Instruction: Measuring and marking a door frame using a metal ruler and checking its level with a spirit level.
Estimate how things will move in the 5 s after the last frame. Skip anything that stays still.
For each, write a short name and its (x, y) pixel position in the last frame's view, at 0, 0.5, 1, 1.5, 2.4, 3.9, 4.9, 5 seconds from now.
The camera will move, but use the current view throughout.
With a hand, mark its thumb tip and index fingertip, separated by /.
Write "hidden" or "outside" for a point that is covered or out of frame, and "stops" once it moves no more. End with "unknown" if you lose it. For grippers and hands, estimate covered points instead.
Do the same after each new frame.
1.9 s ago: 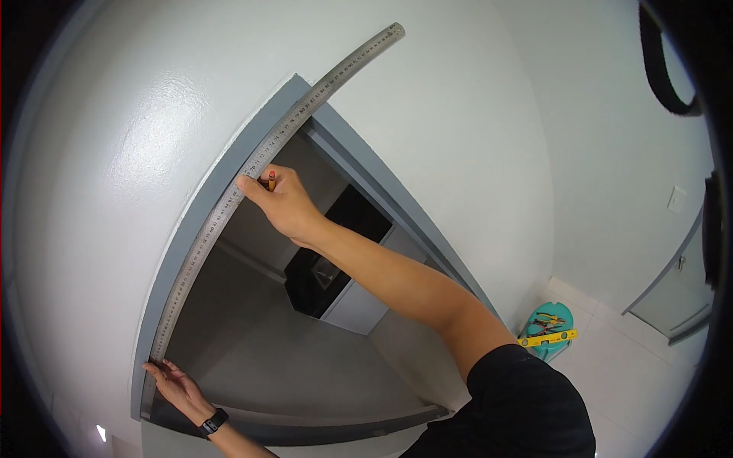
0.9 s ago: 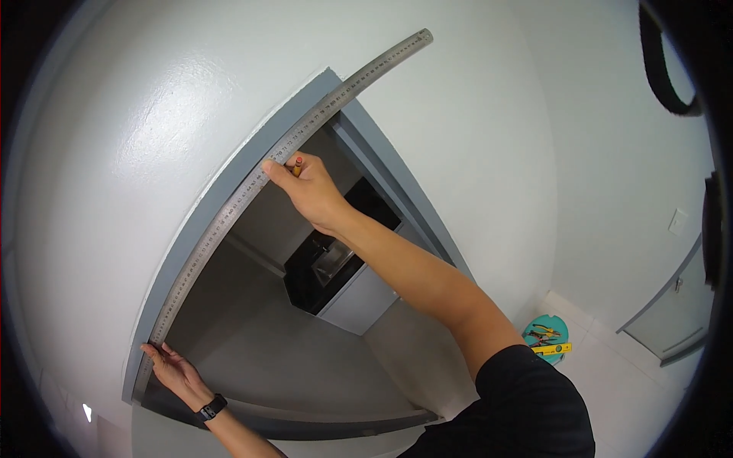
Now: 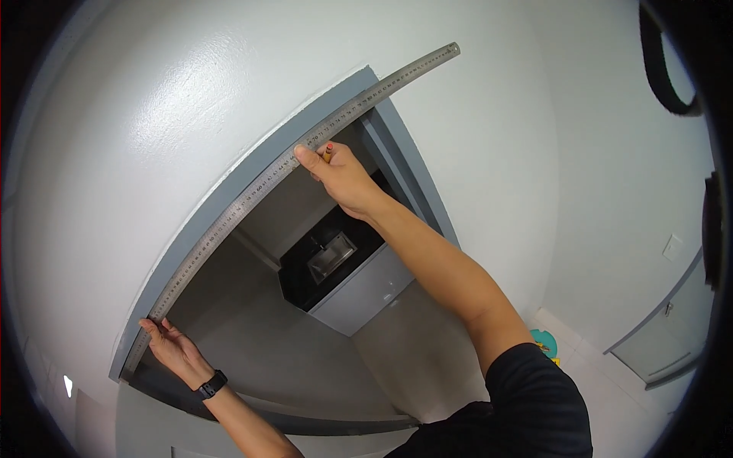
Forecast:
long metal ruler: (259, 188) (258, 190) (256, 191) (255, 187) (261, 173) (210, 237) (261, 165) (257, 164)
yellow pencil: (326, 156) (356, 189) (371, 139) (367, 135) (357, 136) (405, 100) (348, 131) (346, 132)
left hand: (140, 324)/(147, 316) (140, 324)/(147, 315) (140, 325)/(147, 316) (142, 325)/(151, 317) (139, 322)/(151, 324) (183, 303)/(158, 305) (150, 322)/(139, 303) (150, 322)/(138, 303)
right hand: (295, 149)/(291, 165) (324, 179)/(316, 186) (341, 128)/(340, 141) (336, 128)/(333, 139) (327, 127)/(325, 143) (385, 91)/(377, 98) (319, 126)/(316, 139) (319, 126)/(315, 139)

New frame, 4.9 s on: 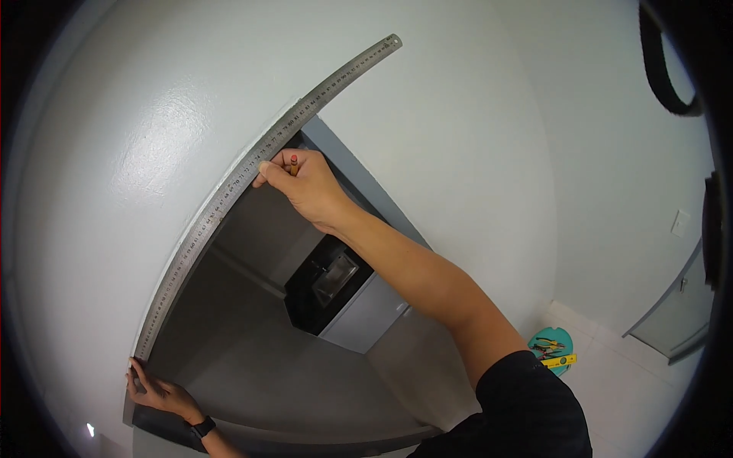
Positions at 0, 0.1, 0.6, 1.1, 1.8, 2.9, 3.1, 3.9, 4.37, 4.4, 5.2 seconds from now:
long metal ruler: (213, 218) (209, 218) (212, 221) (220, 216) (187, 273) (171, 294) stops
yellow pencil: (293, 168) (291, 170) (298, 167) (306, 162) (327, 142) (144, 320) (141, 304) stops
left hand: (142, 377)/(129, 361) (142, 377)/(128, 361) (146, 376)/(133, 359) (149, 374)/(136, 356) (177, 351)/(156, 335) (182, 341)/(152, 329) (183, 341)/(152, 329) unknown
right hand: (259, 169)/(260, 183) (258, 169)/(258, 184) (264, 164)/(263, 181) (271, 161)/(270, 180) (299, 139)/(297, 152) (141, 328)/(140, 322) (142, 318)/(143, 312) stops

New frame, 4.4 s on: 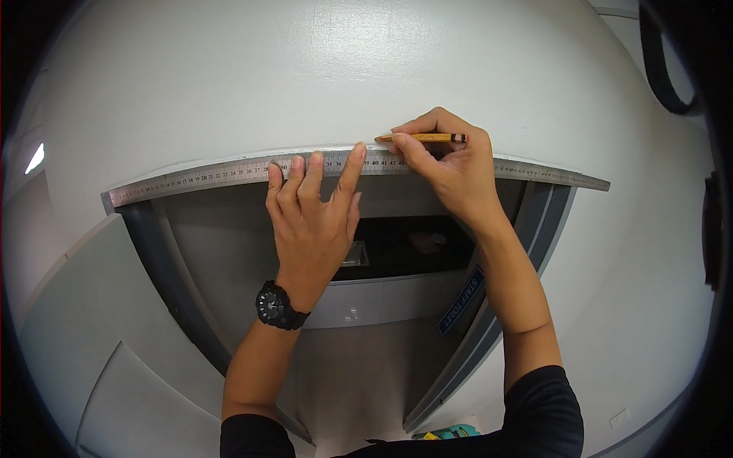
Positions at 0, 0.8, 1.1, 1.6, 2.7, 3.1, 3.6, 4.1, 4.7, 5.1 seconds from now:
yellow pencil: (420, 139) (421, 139) (456, 154) (499, 176) (502, 172) (506, 171) (502, 170) (499, 170) (494, 167) (492, 167)
left hand: (349, 194)/(361, 155) (349, 195)/(362, 155) (337, 188)/(359, 152) (331, 177)/(349, 147) (344, 176)/(345, 148) (345, 175)/(346, 150) (336, 176)/(358, 158) (329, 176)/(371, 162) (325, 176)/(362, 162) (324, 176)/(361, 163)
right hand: (396, 140)/(394, 136) (401, 138)/(400, 136) (500, 155)/(494, 151) (485, 176)/(496, 157) (477, 180)/(490, 158) (478, 177)/(492, 157) (474, 176)/(488, 158) stops

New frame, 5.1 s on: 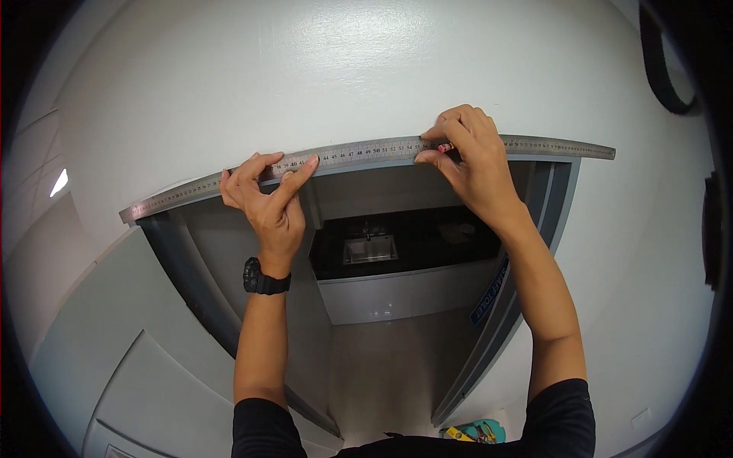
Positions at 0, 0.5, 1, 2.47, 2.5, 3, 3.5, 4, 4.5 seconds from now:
long metal ruler: (376, 150) (376, 153) (404, 140) (389, 126) (390, 125) (393, 128) (409, 131) (418, 144) (349, 132)
yellow pencil: (446, 147) (434, 147) hidden (595, 134) (594, 133) (594, 134) (605, 137) (521, 149) hidden
left hand: (288, 179)/(315, 163) (287, 190)/(308, 160) (314, 189)/(312, 156) (281, 184)/(279, 153) (282, 184)/(281, 153) (285, 184)/(286, 153) (297, 184)/(301, 153) (322, 190)/(332, 156) (340, 177)/(355, 144)
right hand: (422, 157)/(434, 139) (417, 160)/(431, 145) (559, 136)/(545, 128) (587, 133)/(584, 138) (586, 133)/(583, 138) (586, 133)/(581, 135) (595, 135)/(591, 135) (518, 160)/(521, 140) (501, 141)/(500, 118)

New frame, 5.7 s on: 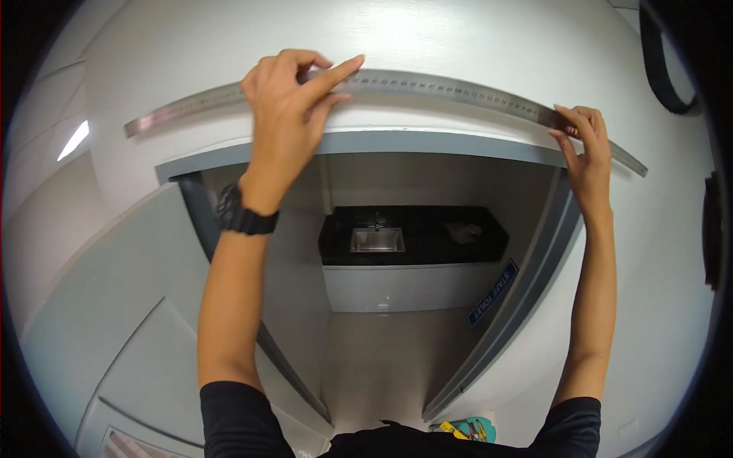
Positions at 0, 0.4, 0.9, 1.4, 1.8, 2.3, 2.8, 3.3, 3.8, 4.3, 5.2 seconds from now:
long metal ruler: (429, 85) (454, 77) (445, 81) (436, 81) (441, 80) (441, 82) (439, 83) (447, 84) (438, 81) stops
yellow pencil: (573, 131) (571, 114) (566, 118) (585, 143) (588, 146) (593, 144) (592, 148) (595, 148) hidden hidden hidden
left hand: (345, 96)/(368, 64) (372, 82)/(390, 60) (368, 88)/(384, 68) (346, 88)/(358, 66) (344, 87)/(350, 62) (342, 88)/(355, 65) (347, 90)/(360, 68) (355, 89)/(369, 68) (369, 87)/(386, 68) (372, 84)/(391, 70) (382, 96)/(393, 71)
right hand: (558, 133)/(562, 110) (556, 115)/(555, 90) (553, 116)/(550, 93) (575, 126)/(578, 111) (574, 128)/(578, 111) (575, 128)/(578, 112) (575, 128)/(579, 111) (577, 129)/(582, 113) (585, 131)/(587, 113) stops

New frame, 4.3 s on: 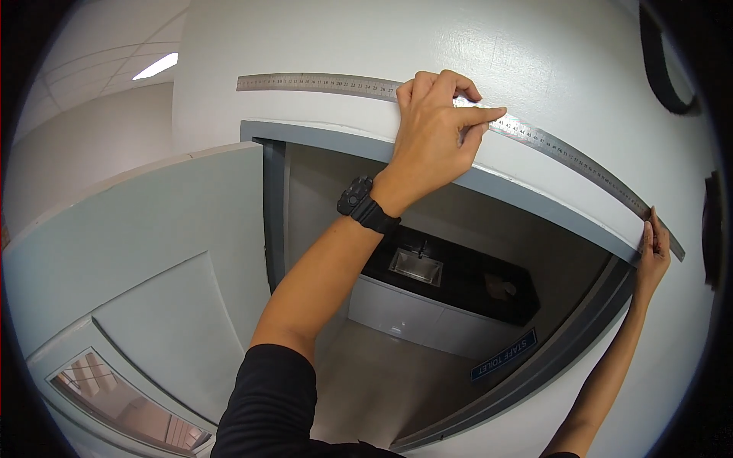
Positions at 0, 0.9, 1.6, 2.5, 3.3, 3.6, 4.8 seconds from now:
yellow pencil: hidden hidden hidden (648, 231) (632, 227) (639, 229) (581, 191)
left hand: (481, 125)/(502, 117) (487, 140)/(505, 119) (531, 205)/(541, 147) (523, 221)/(557, 162) (518, 219)/(552, 159) (518, 219)/(552, 159) (526, 218)/(557, 155)
right hand: (648, 224)/(654, 209) (648, 224)/(653, 209) (641, 220)/(648, 205) (636, 218)/(632, 213) (620, 218)/(624, 212) (627, 222)/(629, 215) (565, 182)/(568, 171)

